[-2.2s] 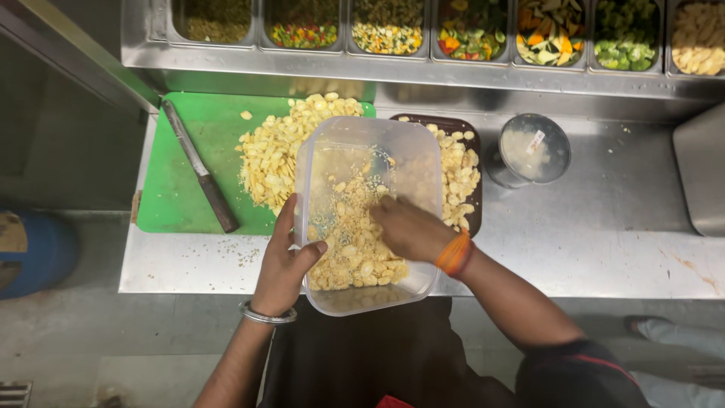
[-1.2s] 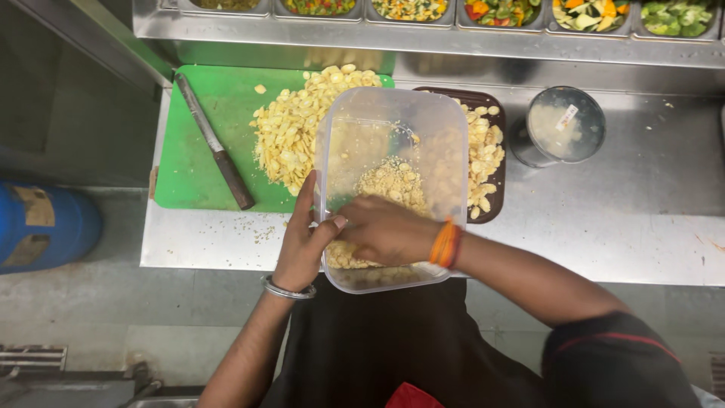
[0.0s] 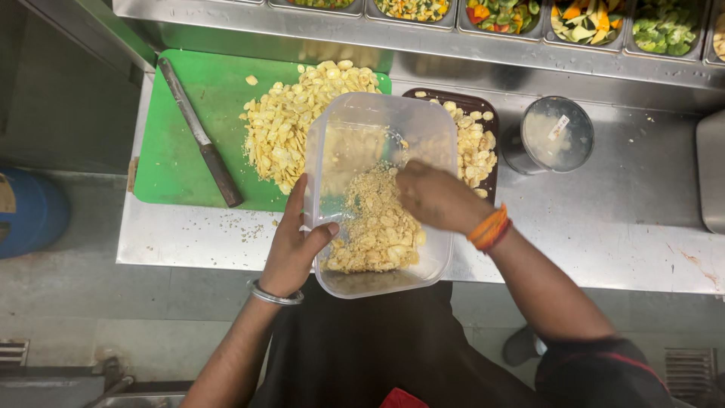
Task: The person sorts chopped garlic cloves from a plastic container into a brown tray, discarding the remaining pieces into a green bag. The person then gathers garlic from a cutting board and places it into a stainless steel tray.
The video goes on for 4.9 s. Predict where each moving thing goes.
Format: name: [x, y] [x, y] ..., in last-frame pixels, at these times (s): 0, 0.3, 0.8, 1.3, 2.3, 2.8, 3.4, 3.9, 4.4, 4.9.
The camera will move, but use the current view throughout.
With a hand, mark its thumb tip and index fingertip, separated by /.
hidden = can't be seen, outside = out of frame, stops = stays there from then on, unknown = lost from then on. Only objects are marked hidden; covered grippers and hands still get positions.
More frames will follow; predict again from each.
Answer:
clear plastic container: [381, 193] [384, 196] [379, 188] [382, 189] [379, 185] [386, 186] [372, 190] [372, 188] [386, 186] [394, 188]
handful of garlic slices: hidden hidden hidden hidden hidden hidden [453, 175] [472, 135] hidden hidden
left hand: [333, 232]/[302, 180] [338, 230]/[307, 177] [332, 223]/[302, 174] [333, 224]/[303, 172] [329, 225]/[298, 174] [335, 226]/[304, 172] [316, 218]/[303, 167] [314, 214]/[295, 163] [330, 212]/[307, 167] [348, 218]/[315, 164]
right hand: [403, 200]/[411, 196] [397, 219]/[397, 215] [377, 261]/[367, 231] [396, 267]/[384, 248] [409, 265]/[397, 255] [422, 249]/[409, 247] [440, 189]/[434, 178] [465, 143]/[468, 127] [461, 147]/[465, 125] [406, 207]/[397, 189]

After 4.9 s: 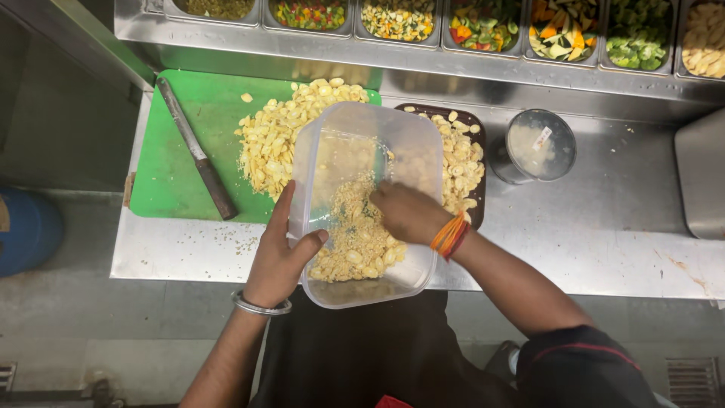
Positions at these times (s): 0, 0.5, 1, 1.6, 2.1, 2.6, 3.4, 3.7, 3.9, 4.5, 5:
right hand: [384, 222]/[374, 205] [344, 280]/[311, 280] [389, 251]/[354, 243] [395, 244]/[381, 241] [386, 221]/[377, 205] [387, 275]/[365, 236] [383, 266]/[357, 236] [388, 222]/[375, 205] [383, 223]/[371, 210] [391, 266]/[359, 242] [380, 275]/[358, 261]

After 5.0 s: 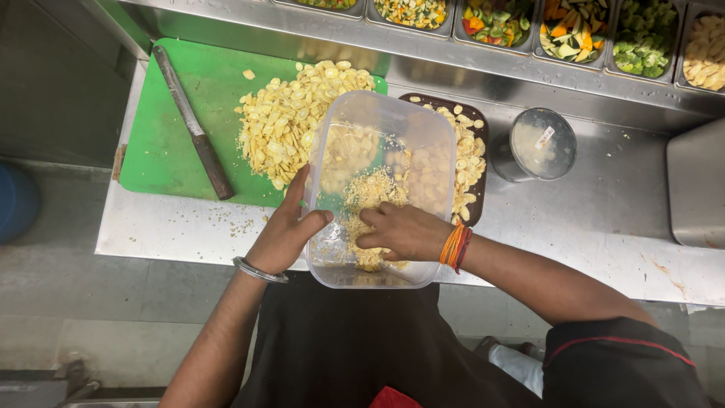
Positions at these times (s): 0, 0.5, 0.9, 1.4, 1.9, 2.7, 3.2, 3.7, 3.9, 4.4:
clear plastic container: [379, 189] [379, 188] [373, 186] [340, 190] [356, 190] [355, 179] [363, 182] [368, 187] stops
handful of garlic slices: hidden hidden [390, 214] [451, 171] hidden hidden hidden hidden hidden hidden
left hand: [329, 216]/[306, 166] [327, 216]/[302, 165] [317, 214]/[298, 163] [288, 221]/[272, 171] [301, 217]/[285, 165] [300, 212]/[277, 164] [310, 212]/[283, 165] [317, 217]/[289, 171] [323, 217]/[294, 169] [325, 212]/[295, 164]
right hand: [386, 261]/[366, 245] [392, 252]/[377, 247] [382, 228]/[370, 214] [441, 182]/[439, 169] [438, 186]/[435, 166] [501, 165]/[505, 163] [374, 194]/[370, 176] [366, 178]/[368, 163] [365, 183]/[359, 167] [367, 196]/[364, 174]

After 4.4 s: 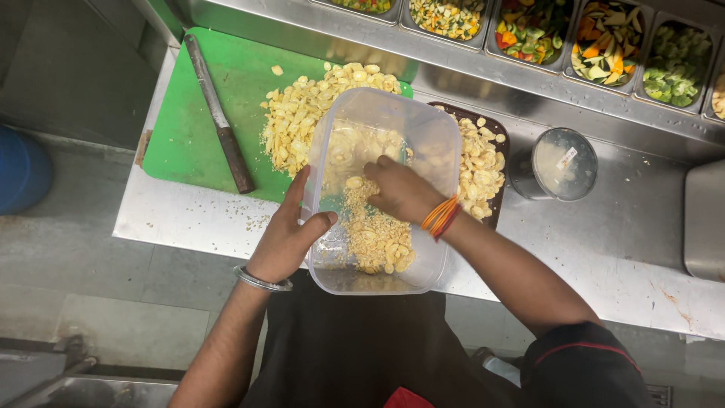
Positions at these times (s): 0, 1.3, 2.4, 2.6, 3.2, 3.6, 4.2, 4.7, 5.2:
right hand: [371, 202]/[370, 180] [398, 232]/[381, 222] [398, 259]/[397, 252] [403, 251]/[397, 248] [399, 254]/[374, 249] [399, 263]/[372, 256] [400, 269]/[386, 261] [401, 266]/[399, 265] [412, 270]/[420, 269]

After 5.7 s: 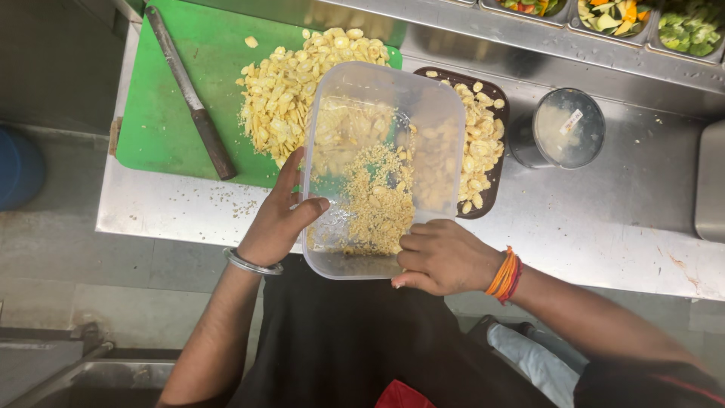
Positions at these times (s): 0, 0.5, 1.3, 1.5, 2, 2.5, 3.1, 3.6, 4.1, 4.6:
handful of garlic slices: hidden hidden hidden hidden hidden hidden hidden [357, 205] [365, 199] [373, 193]
right hand: [396, 287]/[419, 270] [489, 103]/[482, 131] [410, 149]/[401, 136] [396, 161]/[384, 148] [374, 204]/[371, 189] [400, 202]/[386, 194] [372, 246]/[370, 237] [356, 219]/[343, 208] [361, 239]/[341, 232] [368, 212]/[358, 206]

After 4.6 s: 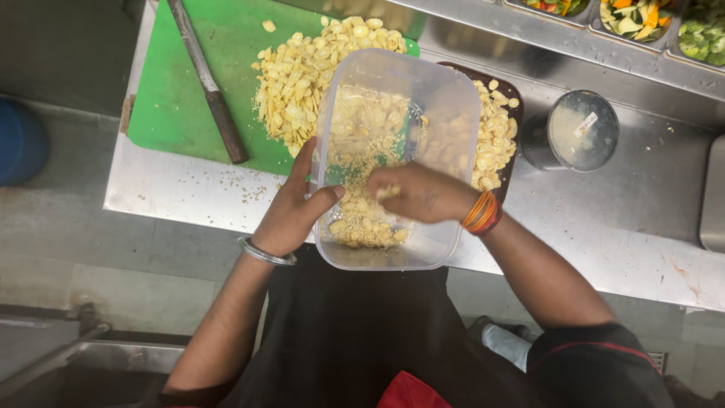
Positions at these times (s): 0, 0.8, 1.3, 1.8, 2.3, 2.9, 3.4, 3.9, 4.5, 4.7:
handful of garlic slices: [387, 192] hidden hidden hidden [402, 242] [400, 236] [392, 207] hidden hidden hidden
right hand: [381, 210]/[371, 203] [414, 213]/[406, 218] [404, 240]/[406, 239] [402, 241]/[405, 241] [405, 255]/[395, 250] [397, 255]/[396, 252] [389, 224]/[382, 221] [356, 211]/[349, 195] [369, 220]/[358, 213] [360, 225]/[345, 222]

